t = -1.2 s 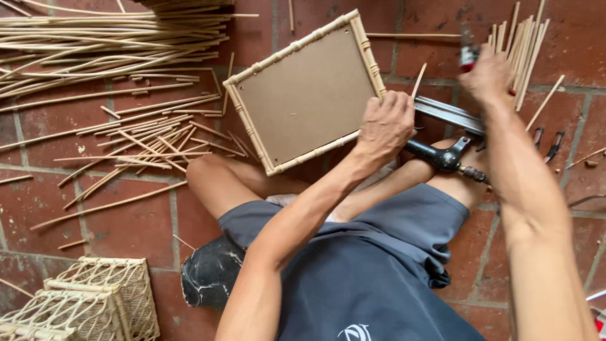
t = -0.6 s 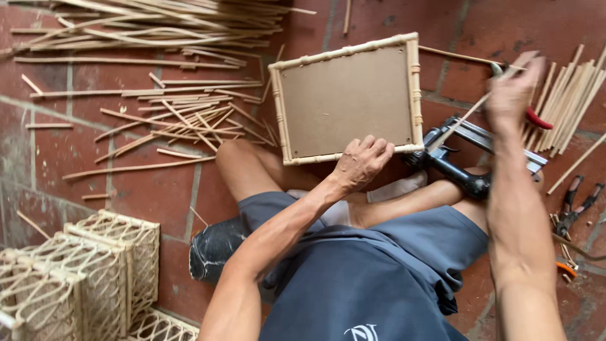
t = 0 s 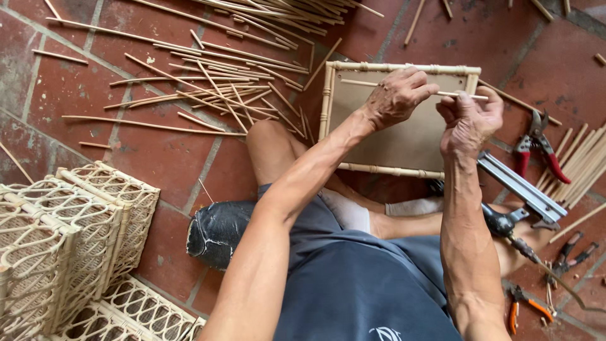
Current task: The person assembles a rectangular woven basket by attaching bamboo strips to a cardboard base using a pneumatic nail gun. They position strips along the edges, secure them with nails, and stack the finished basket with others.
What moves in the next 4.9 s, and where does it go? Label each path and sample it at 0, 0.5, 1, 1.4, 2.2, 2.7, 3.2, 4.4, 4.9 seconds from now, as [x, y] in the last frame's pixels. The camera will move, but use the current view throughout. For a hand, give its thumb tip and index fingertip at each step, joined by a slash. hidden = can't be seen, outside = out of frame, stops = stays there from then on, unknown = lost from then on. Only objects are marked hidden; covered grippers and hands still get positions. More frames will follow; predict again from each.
rectangular cardboard base with bamboo frame: [398, 120] [401, 122] [386, 126] [383, 127] [386, 123] [385, 122] [385, 120] [390, 123] [395, 121]
thin bamboo strip: [413, 89] [410, 79] [395, 84] [393, 85] [390, 82] [391, 82] [390, 79] [398, 78] [400, 77]
black and silver pneumatic nail gun: [497, 199] [497, 199] [497, 199] [497, 199] [497, 203] [528, 210] [501, 129] [458, 123] [430, 118]
left hand: [425, 92]/[435, 87] [421, 77]/[429, 72] [408, 81]/[421, 79] [406, 82]/[418, 80] [419, 80]/[428, 80] [417, 77]/[423, 79] [416, 77]/[425, 80] [381, 76]/[384, 69] [368, 72]/[365, 65]
right hand: [467, 93]/[475, 91] [475, 86]/[475, 77] [460, 77]/[468, 66] [454, 79]/[462, 68] [456, 185]/[469, 175] [500, 205]/[511, 208] [468, 133]/[476, 136] [439, 132]/[444, 132] [417, 130]/[422, 127]

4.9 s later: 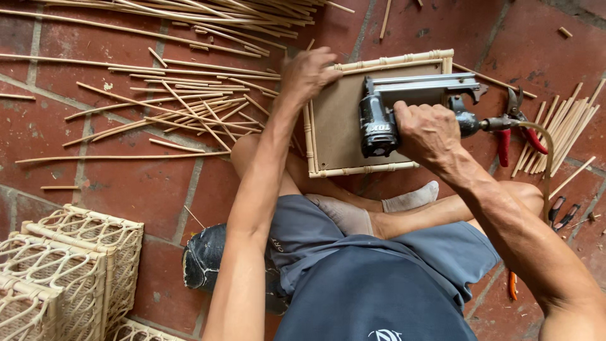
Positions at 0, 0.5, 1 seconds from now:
black and silver pneumatic nail gun: [417, 112] [389, 113] [369, 112]
left hand: [343, 69]/[339, 61] [329, 69]/[331, 64] [323, 60]/[329, 56]
right hand: [401, 122]/[406, 118] [382, 121]/[387, 121] [362, 120]/[369, 119]

